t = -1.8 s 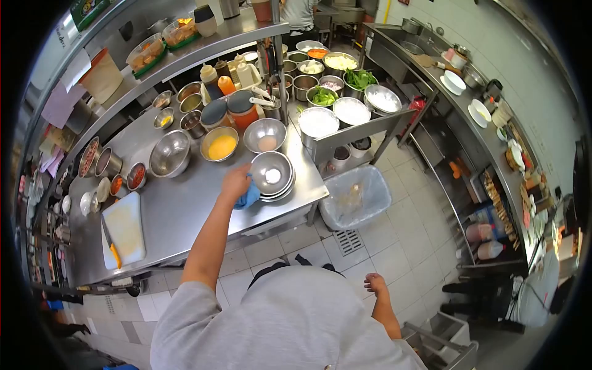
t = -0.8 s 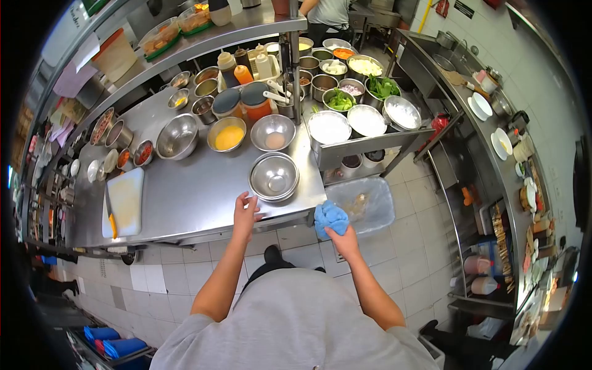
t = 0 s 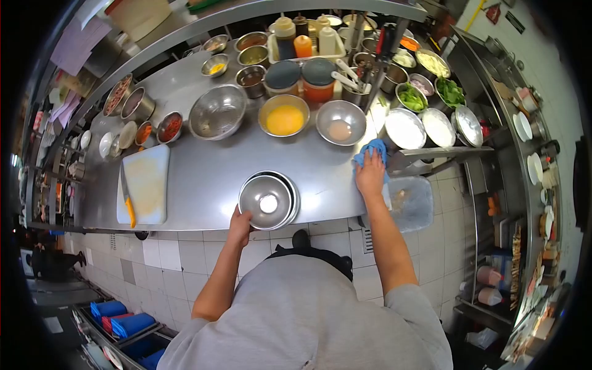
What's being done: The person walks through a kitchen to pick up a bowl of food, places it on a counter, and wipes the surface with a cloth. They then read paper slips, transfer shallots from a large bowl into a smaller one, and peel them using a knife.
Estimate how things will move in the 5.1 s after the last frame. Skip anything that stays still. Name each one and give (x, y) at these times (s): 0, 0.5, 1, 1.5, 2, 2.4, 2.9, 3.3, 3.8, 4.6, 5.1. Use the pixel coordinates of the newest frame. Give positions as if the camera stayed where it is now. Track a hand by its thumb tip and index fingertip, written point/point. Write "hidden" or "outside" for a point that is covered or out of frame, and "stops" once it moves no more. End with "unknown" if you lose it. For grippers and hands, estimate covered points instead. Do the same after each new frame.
blue cloth: (372, 154) (312, 203) (395, 256) (300, 221) (247, 197) (244, 176) (232, 179) (189, 174) (181, 146) (246, 211) (174, 196)
stack of empty steel bowls: (268, 201) (275, 180) (319, 167) stops
left hand: (251, 214)/(249, 201) (258, 192)/(257, 182) (291, 190)/(285, 181) (258, 196)/(276, 191) (220, 274)/(226, 270) (216, 325)/(219, 326) (212, 314)/(215, 314) (207, 313)/(209, 313) (147, 258)/(150, 257) (110, 210)/(108, 206) (111, 208)/(108, 204)
right hand: (360, 166)/(369, 151) (321, 216)/(313, 204) (405, 244)/(400, 242) (307, 221)/(302, 201) (248, 222)/(240, 204) (237, 197)/(237, 181) (227, 196)/(225, 182) (189, 192)/(185, 181) (181, 163)/(178, 152) (243, 213)/(252, 207) (173, 200)/(176, 190)

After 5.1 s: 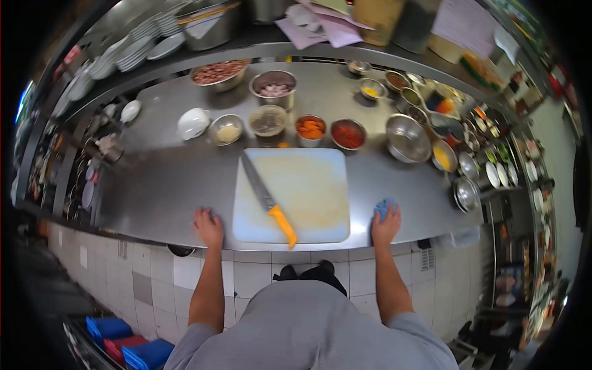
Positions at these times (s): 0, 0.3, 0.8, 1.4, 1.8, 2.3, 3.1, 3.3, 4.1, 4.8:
blue cloth: (385, 208) (379, 207) (379, 208) (378, 208) (379, 208) (382, 208) (391, 221) (408, 211) (439, 202) (432, 212)
left hand: (214, 216)/(208, 209) (214, 216)/(207, 209) (213, 216)/(206, 210) (214, 217)/(207, 210) (213, 217)/(207, 210) (215, 217)/(208, 210) (216, 218)/(209, 210) (209, 214)/(205, 207) (378, 220)/(377, 213) (462, 15)/outside
right hand: (380, 213)/(392, 203) (379, 211)/(390, 200) (379, 212)/(391, 200) (378, 212)/(391, 201) (379, 212)/(391, 201) (379, 212)/(391, 201) (378, 229)/(392, 215) (396, 217)/(408, 206) (423, 212)/(430, 200) (532, 97)/(522, 85)

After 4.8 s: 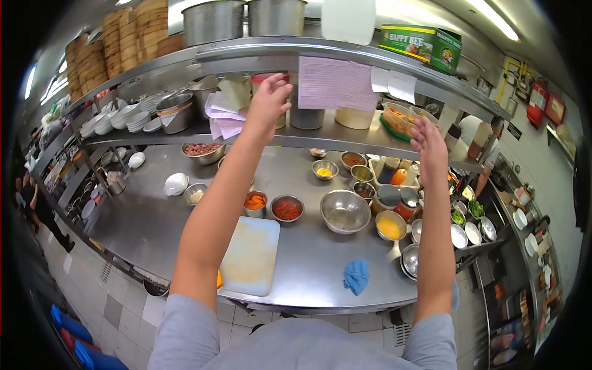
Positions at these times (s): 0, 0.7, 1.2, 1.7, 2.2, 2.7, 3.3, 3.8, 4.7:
pink and white paper slips: (350, 85) (351, 83) (352, 86) (342, 99) (287, 204) (293, 212) (294, 224) (291, 228) (304, 237)
left hand: (288, 86)/(282, 77) (298, 77)/(291, 71) (318, 83)/(315, 83) (329, 98)/(324, 95) (282, 205)/(281, 197) (288, 213)/(288, 207) (290, 227)/(291, 222) (275, 223)/(282, 220) (290, 230)/(296, 229)
right hand: (429, 125)/(420, 119) (403, 88)/(401, 93) (392, 90)/(393, 91) (363, 107)/(366, 103) (339, 220)/(337, 217) (322, 229)/(321, 227) (308, 234)/(311, 228) (328, 235)/(328, 227) (318, 236)/(319, 230)

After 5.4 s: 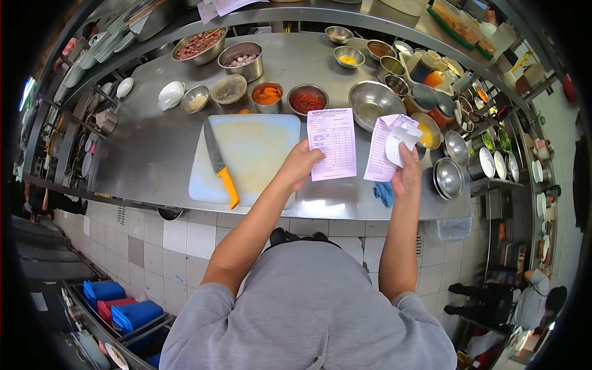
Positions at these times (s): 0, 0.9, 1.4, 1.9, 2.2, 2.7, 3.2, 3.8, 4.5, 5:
pink and white paper slips: (392, 146) (394, 144) (397, 153) (329, 153) (309, 135) (362, 140) (312, 105) (305, 97) (255, 149) (287, 51)
left hand: (323, 155)/(331, 144) (323, 158)/(327, 140) (343, 164)/(341, 154) (309, 136)/(319, 140) (278, 142)/(287, 127) (250, 129)/(263, 123) (221, 109)/(239, 115) (211, 110)/(229, 114) (247, 149)/(252, 142) outside
right hand: (402, 145)/(403, 134) (408, 144)/(409, 129) (412, 153)/(409, 140) (348, 152)/(347, 142) (332, 130)/(335, 119) (366, 131)/(377, 118) (304, 89)/(314, 73) (298, 83)/(309, 67) (253, 151)/(259, 139) (286, 34)/(297, 18)

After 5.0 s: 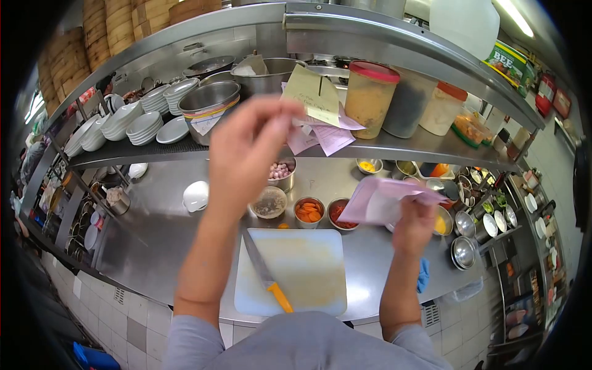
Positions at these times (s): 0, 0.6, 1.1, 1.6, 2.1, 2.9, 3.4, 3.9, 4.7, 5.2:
pink and white paper slips: (387, 202) (413, 144) (352, 108) (310, 81) (301, 79) (315, 102) (309, 109) stops
left hand: (285, 120)/(295, 106) (315, 111)/(313, 69) (327, 111)/(314, 75) (289, 64)/(304, 70) (314, 77)/(309, 77) (308, 114)/(287, 76) (242, 279)/(241, 278) (250, 288)/(251, 288) outside outside
right hand: (404, 197)/(414, 185) (429, 162)/(457, 145) (380, 120)/(382, 95) (346, 87)/(341, 71) (330, 75)/(331, 70) (326, 127)/(332, 105) (351, 293)/(353, 283) (293, 294)/(289, 285) outside/(302, 361) outside

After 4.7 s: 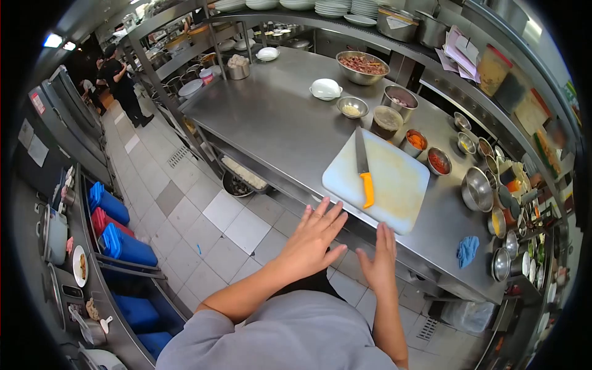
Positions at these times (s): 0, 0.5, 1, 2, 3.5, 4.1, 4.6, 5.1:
small steel bowl of garlic: (352, 107) (352, 107) (352, 107) (352, 107) (343, 107) (389, 110) stops
white ceramic bowl with handles: (326, 89) (326, 89) (326, 89) (326, 89) (326, 89) (326, 89) (334, 89) (354, 94)
left hand: (343, 247)/(343, 215) (288, 276)/(275, 239) (292, 245)/(287, 212) (232, 197)/(229, 203) (282, 108)/(284, 104) (301, 84)/(298, 88) (328, 81)/(327, 87) (337, 92)/(337, 98)
right hand: (362, 252)/(383, 226) (334, 276)/(357, 245) (307, 251)/(324, 220) (272, 198)/(275, 197) (336, 113)/(342, 113) (375, 114)/(385, 113) (339, 153)/(349, 151) (318, 137)/(323, 135)

